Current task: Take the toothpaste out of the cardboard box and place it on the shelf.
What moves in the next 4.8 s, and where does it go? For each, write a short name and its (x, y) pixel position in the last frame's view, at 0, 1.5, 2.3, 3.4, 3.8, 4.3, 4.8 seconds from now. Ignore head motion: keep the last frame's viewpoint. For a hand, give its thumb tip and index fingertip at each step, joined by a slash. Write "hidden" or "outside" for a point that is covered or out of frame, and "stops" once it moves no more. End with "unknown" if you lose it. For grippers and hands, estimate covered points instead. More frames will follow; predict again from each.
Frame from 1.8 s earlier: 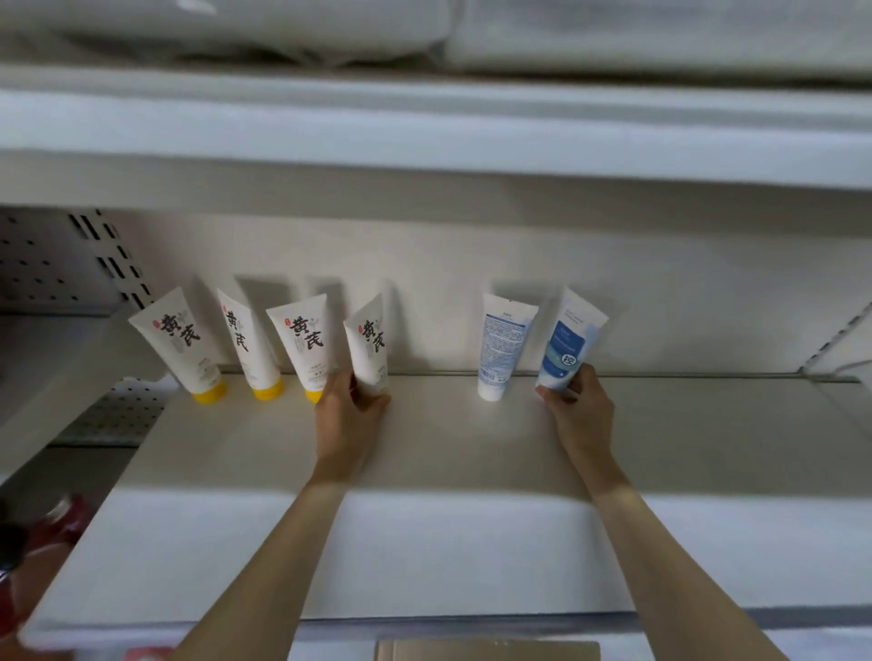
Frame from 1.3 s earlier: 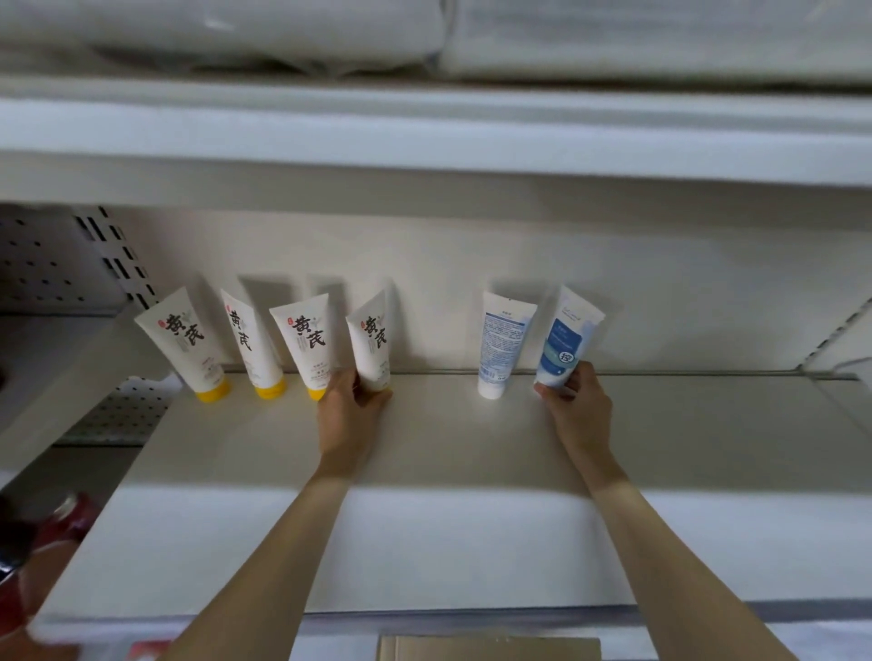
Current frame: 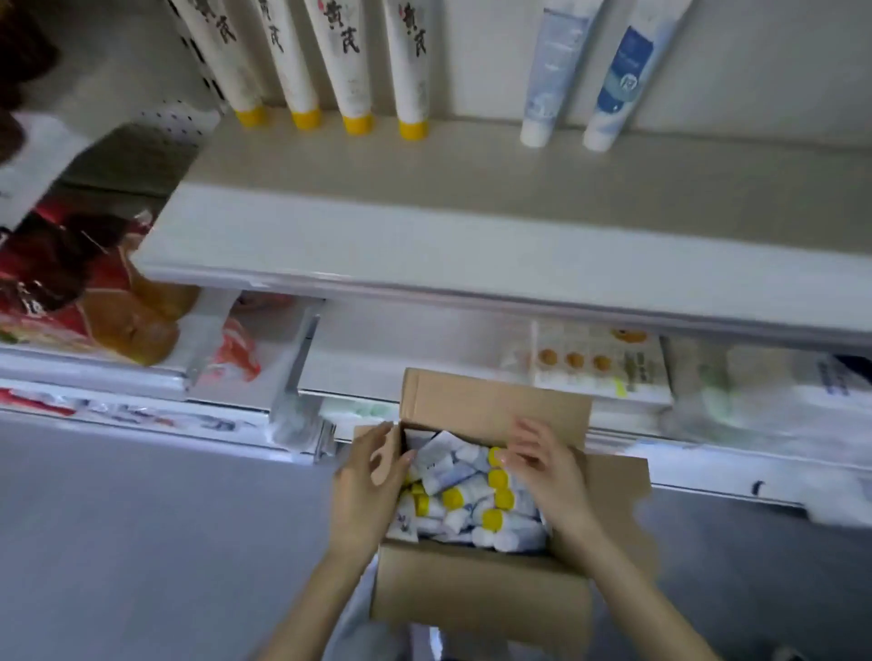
white tube with yellow cap: (466, 492) (467, 491) (354, 487) (349, 498) (350, 486) (371, 472) (448, 408)
white tube with yellow cap: (433, 454) (433, 454) (433, 454) (415, 456) (446, 465) (451, 475) (531, 400)
left hand: (409, 452)/(396, 421) (402, 505)/(380, 478) (351, 478)/(359, 468) (345, 490)/(351, 478) (353, 491)/(354, 461) (411, 549)/(389, 443) (504, 471)/(470, 352)
right hand: (492, 455)/(507, 423) (449, 482)/(452, 494) (361, 514)/(364, 509) (411, 452)/(418, 454) (462, 444)/(458, 437) (471, 427)/(457, 424) (506, 399)/(495, 370)

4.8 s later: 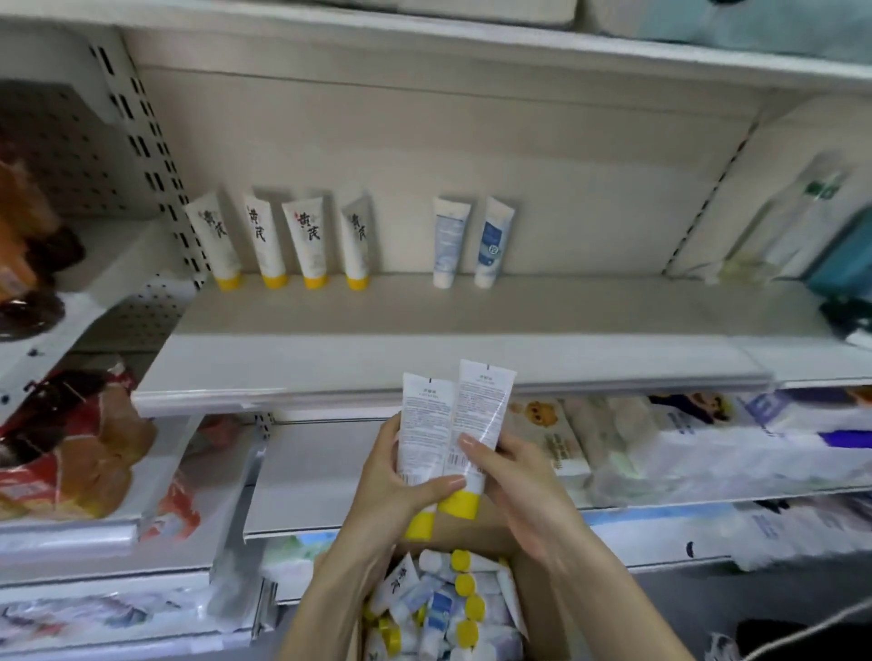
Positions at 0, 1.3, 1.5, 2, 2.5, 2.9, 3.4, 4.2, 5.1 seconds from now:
white tube with yellow cap: (425, 450) (333, 291) (331, 292) (335, 294) (334, 293) (333, 292) (258, 272) (194, 262) (192, 268)
white tube with yellow cap: (477, 436) (425, 283) (413, 263) (409, 243) stops
left hand: (470, 488)/(432, 415) (349, 317)/(335, 294) (349, 327)/(337, 304) (350, 326)/(337, 311) (350, 326)/(337, 311) (351, 325)/(337, 313) (289, 318)/(282, 296) (214, 292)/(210, 287) (214, 330)/(193, 306)
right hand: (461, 439)/(450, 424) (412, 320)/(421, 298) (398, 297)/(410, 284) (392, 276)/(406, 264) (392, 276)/(408, 267) (406, 275)/(409, 274) (262, 297)/(268, 257) (182, 282)/(200, 262) (244, 330)/(259, 291)

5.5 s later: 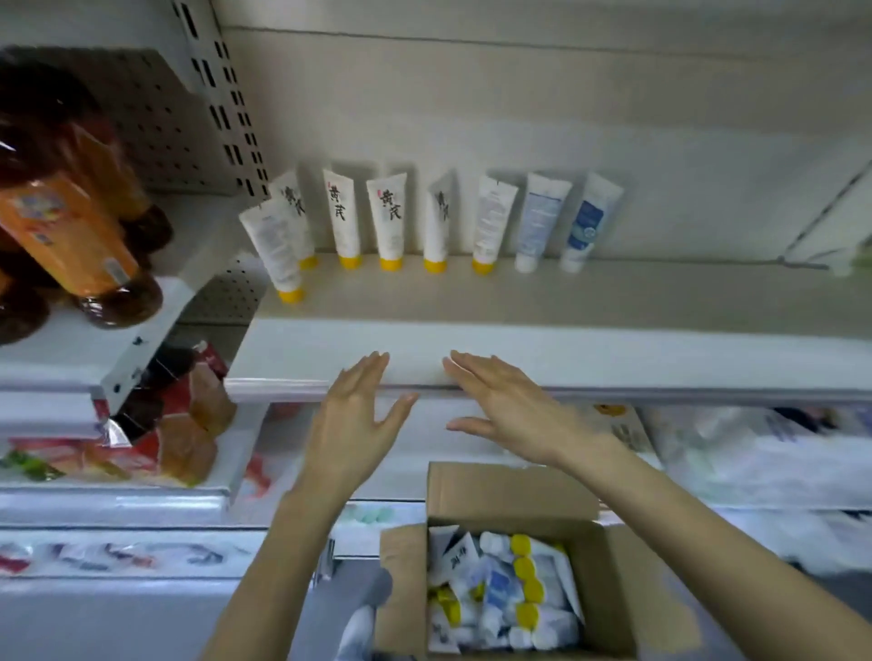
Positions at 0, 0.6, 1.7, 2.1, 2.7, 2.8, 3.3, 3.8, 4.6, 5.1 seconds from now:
white tube with yellow cap: (456, 560) (456, 560) (456, 560) (456, 560) (454, 561) (454, 561) (463, 562) (404, 567) (393, 565) (421, 553)
blue and white tube: hidden hidden (442, 541) (442, 541) (442, 541) (442, 541) (442, 541) (442, 541) (440, 547) (482, 551)
left hand: (415, 393)/(384, 353) (531, 558)/(489, 499) (449, 595)/(422, 552) (446, 592)/(421, 550) (444, 592)/(422, 548) (443, 591)/(422, 548) (445, 585)/(435, 552) (406, 588)/(404, 581) (394, 580)/(392, 573) (432, 568)/(425, 557)
right hand: (446, 419)/(444, 350) (556, 569)/(548, 506) (481, 608)/(492, 581) (463, 572)/(470, 573) (464, 561)/(466, 567) (465, 564)/(466, 571) (484, 560)/(481, 558) (467, 546)/(464, 537) (443, 551)/(444, 543) (506, 534)/(499, 535)

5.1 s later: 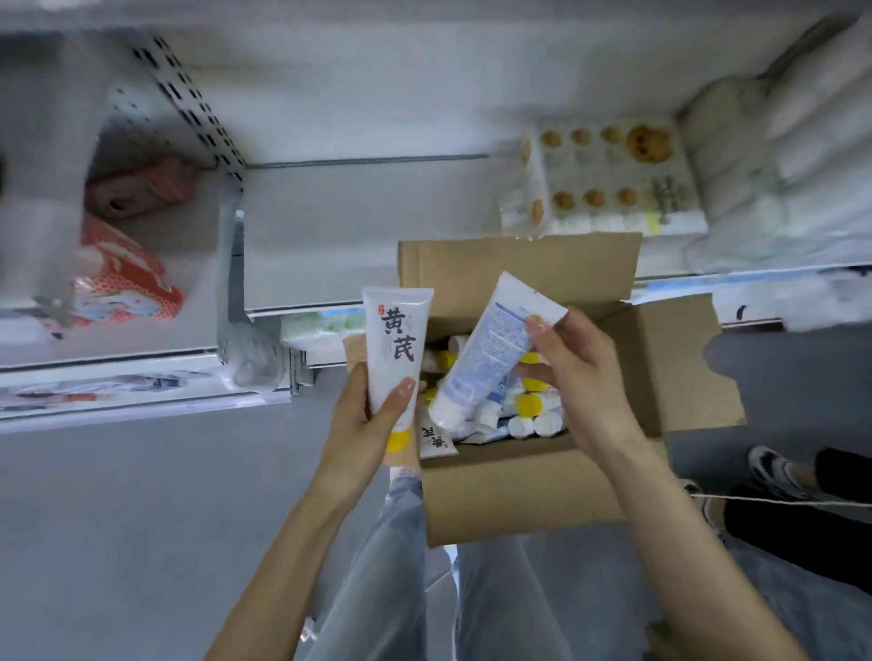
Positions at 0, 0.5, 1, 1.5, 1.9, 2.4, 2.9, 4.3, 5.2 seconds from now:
white tube with yellow cap: (396, 361) (473, 302) hidden hidden outside outside outside outside outside
blue and white tube: (493, 349) (624, 293) hidden hidden outside outside outside outside outside
left hand: (416, 378)/(403, 364) (573, 416)/(496, 303) unknown
right hand: (530, 322)/(518, 325) (729, 110)/(687, 153) unknown

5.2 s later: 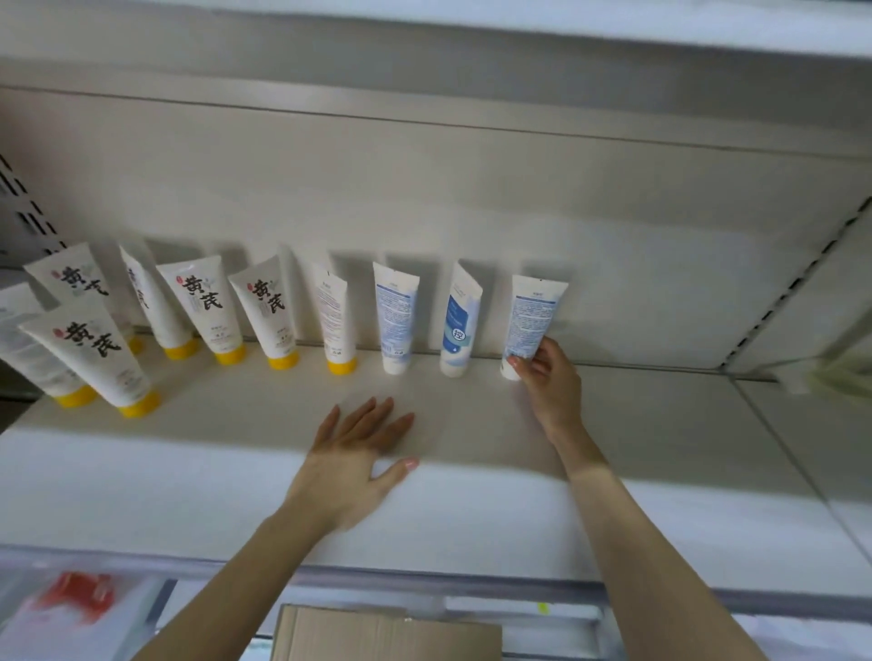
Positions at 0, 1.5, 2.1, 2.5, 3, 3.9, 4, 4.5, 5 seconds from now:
left hand: (411, 459)/(413, 407) outside outside outside outside outside outside outside outside
right hand: (510, 360)/(520, 344) outside outside outside outside outside outside outside outside

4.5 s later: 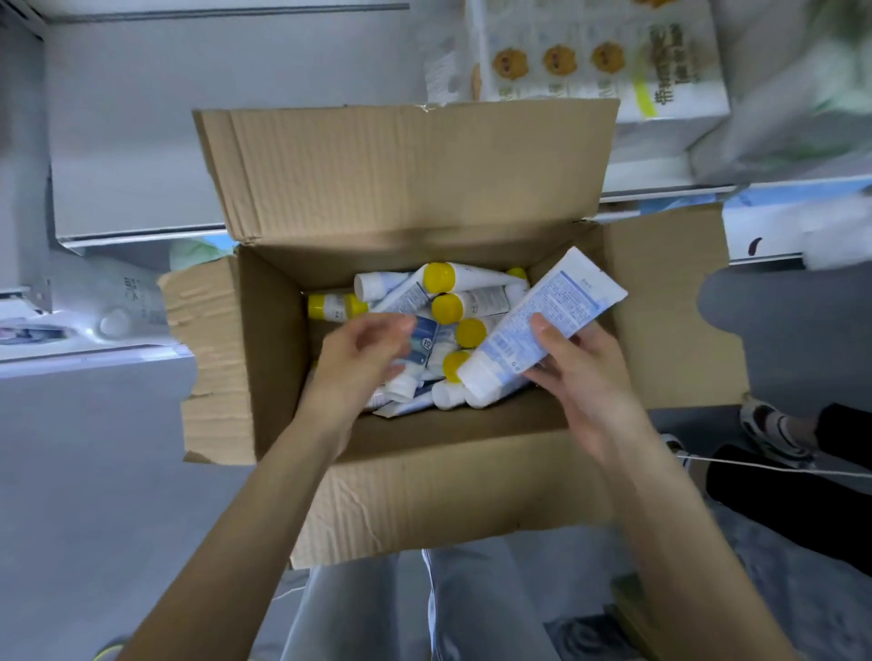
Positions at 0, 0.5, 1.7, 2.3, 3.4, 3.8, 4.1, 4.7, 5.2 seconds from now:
blue and white tube: (542, 324) (568, 350) (571, 412) hidden hidden hidden hidden hidden hidden
white tube with yellow cap: (467, 278) (473, 279) (464, 403) hidden hidden hidden hidden hidden hidden
left hand: (416, 317)/(413, 319) (463, 264)/(430, 265) (349, 468)/(346, 427) unknown
right hand: (533, 318)/(530, 304) (555, 340)/(559, 334) (590, 412)/(544, 350) unknown

